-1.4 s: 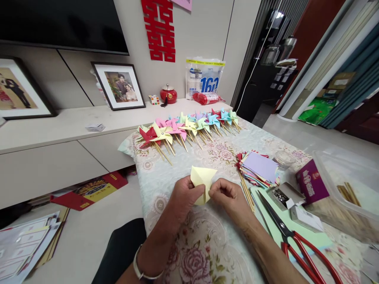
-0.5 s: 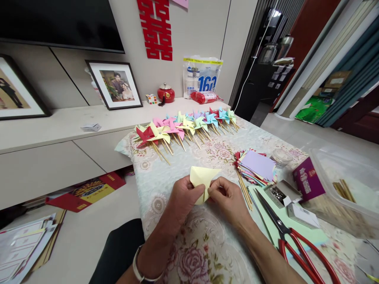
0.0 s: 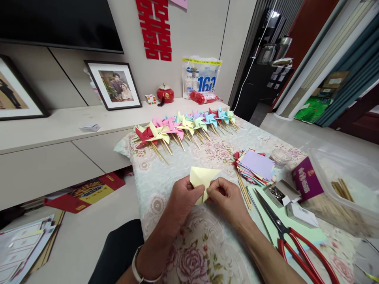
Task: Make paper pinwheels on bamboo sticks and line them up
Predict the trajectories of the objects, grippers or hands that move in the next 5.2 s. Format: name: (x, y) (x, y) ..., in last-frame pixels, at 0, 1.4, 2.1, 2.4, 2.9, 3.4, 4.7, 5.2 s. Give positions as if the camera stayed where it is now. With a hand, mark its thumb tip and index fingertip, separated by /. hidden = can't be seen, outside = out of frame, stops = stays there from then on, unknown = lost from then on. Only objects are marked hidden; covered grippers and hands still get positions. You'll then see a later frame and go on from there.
pale yellow paper pinwheel: (203, 181) (210, 201) (214, 194) (213, 187) (209, 186) (207, 188) (197, 185) (200, 187)
left hand: (208, 187)/(207, 184) (205, 207)/(216, 203) (210, 188)/(208, 191) (215, 189)/(213, 185) (212, 187)/(213, 182) (207, 188)/(210, 181) (201, 186)/(202, 184) (205, 189)/(206, 187)
right hand: (208, 190)/(212, 195) (212, 204)/(205, 175) (214, 194)/(211, 168) (214, 186)/(217, 164) (210, 185)/(214, 166) (210, 185)/(212, 169) (205, 193)/(207, 197) (206, 192)/(211, 196)

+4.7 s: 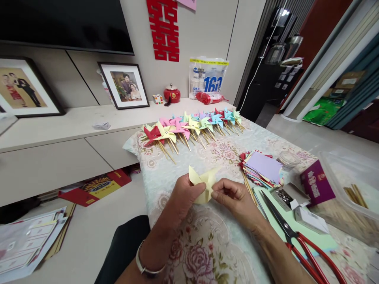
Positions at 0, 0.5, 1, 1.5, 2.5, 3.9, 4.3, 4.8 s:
pale yellow paper pinwheel: (204, 184) (206, 186) (207, 186) (207, 187) (214, 204) (220, 189) (216, 187) (214, 190)
left hand: (208, 186)/(208, 183) (212, 189)/(212, 186) (213, 189)/(213, 186) (213, 190)/(212, 188) (210, 208)/(213, 207) (222, 194)/(217, 185) (223, 190)/(221, 183) (218, 192)/(214, 190)
right hand: (211, 193)/(213, 197) (213, 191)/(217, 196) (215, 192)/(218, 197) (215, 193)/(218, 197) (226, 185)/(217, 171) (222, 187)/(224, 163) (219, 187)/(223, 164) (216, 190)/(219, 167)

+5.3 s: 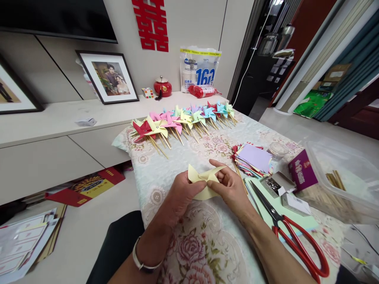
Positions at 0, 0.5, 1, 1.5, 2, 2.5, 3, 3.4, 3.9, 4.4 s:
pale yellow paper pinwheel: (205, 181) (203, 182) (194, 178) (191, 178) (195, 180) (197, 181) (197, 181) (198, 182) (198, 181) (197, 174)
left hand: (209, 183)/(205, 181) (207, 183)/(206, 179) (196, 176)/(199, 170) (194, 177)/(197, 172) (199, 182)/(200, 181) (202, 183)/(202, 181) (202, 183)/(199, 181) (203, 185)/(200, 184) (202, 185)/(201, 183) (200, 175)/(200, 174)
right hand: (207, 182)/(209, 161) (206, 182)/(207, 164) (210, 178)/(211, 163) (205, 186)/(199, 187) (207, 189)/(206, 194) (207, 186)/(208, 191) (209, 186)/(209, 192) (210, 186)/(209, 192) (208, 185)/(208, 191) (240, 176)/(238, 181)

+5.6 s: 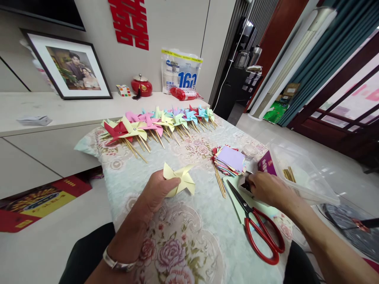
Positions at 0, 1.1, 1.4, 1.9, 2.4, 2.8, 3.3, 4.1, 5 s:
small metal thumbtack: hidden hidden hidden hidden (200, 195) (199, 198) (196, 201) (196, 188) (190, 186)
left hand: (183, 180)/(182, 178) (184, 181)/(184, 180) (185, 181)/(184, 180) (183, 180)/(183, 178) (179, 176)/(179, 173) (180, 176)/(179, 174) (180, 177)/(179, 175) (180, 178)/(180, 176) (191, 185)/(186, 186)
right hand: (254, 183)/(254, 189) (250, 181)/(249, 184) (251, 179)/(251, 185) (240, 184)/(238, 190) (204, 187)/(202, 192) (204, 194)/(203, 197) (201, 200)/(199, 202) (195, 187)/(198, 189) (193, 185)/(191, 189)

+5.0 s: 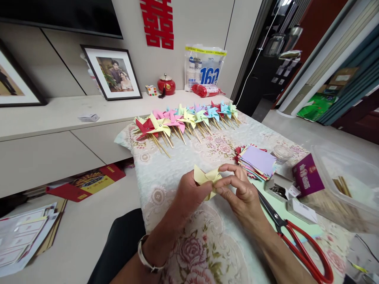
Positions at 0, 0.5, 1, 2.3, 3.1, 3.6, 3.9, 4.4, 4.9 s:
right hand: (216, 185)/(215, 188) (217, 184)/(217, 187) (219, 184)/(220, 191) (217, 184)/(222, 186) (216, 186)/(225, 186) (214, 185)/(224, 186) (214, 186)/(224, 186) (215, 185)/(224, 184) (215, 184)/(223, 182)

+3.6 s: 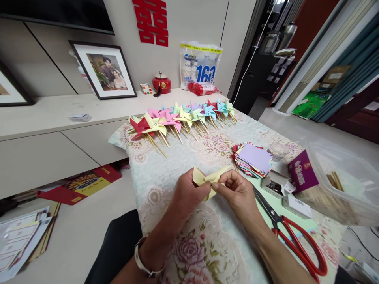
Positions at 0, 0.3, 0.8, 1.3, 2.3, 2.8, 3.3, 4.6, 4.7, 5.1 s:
pale yellow paper pinwheel: (209, 181) (210, 180) (210, 180) (210, 181) (209, 180) (211, 186) (205, 180) (206, 178) (207, 178) (200, 173)
small metal thumbtack: (211, 184) (211, 184) (211, 184) (211, 184) (210, 182) (213, 186) (205, 179) (206, 177) (207, 177) (200, 173)
left hand: (210, 184)/(204, 183) (210, 184)/(203, 184) (211, 185)/(203, 185) (211, 186)/(203, 186) (212, 181)/(206, 174) (217, 184)/(207, 184) (207, 179)/(198, 177) (208, 177)/(200, 175) (208, 176)/(200, 174) (201, 171)/(192, 168)
right hand: (211, 184)/(221, 185) (211, 185)/(221, 185) (211, 183)/(221, 183) (212, 182)/(220, 180) (222, 175)/(223, 160) (213, 184)/(217, 161) (269, 160)/(265, 156) unknown

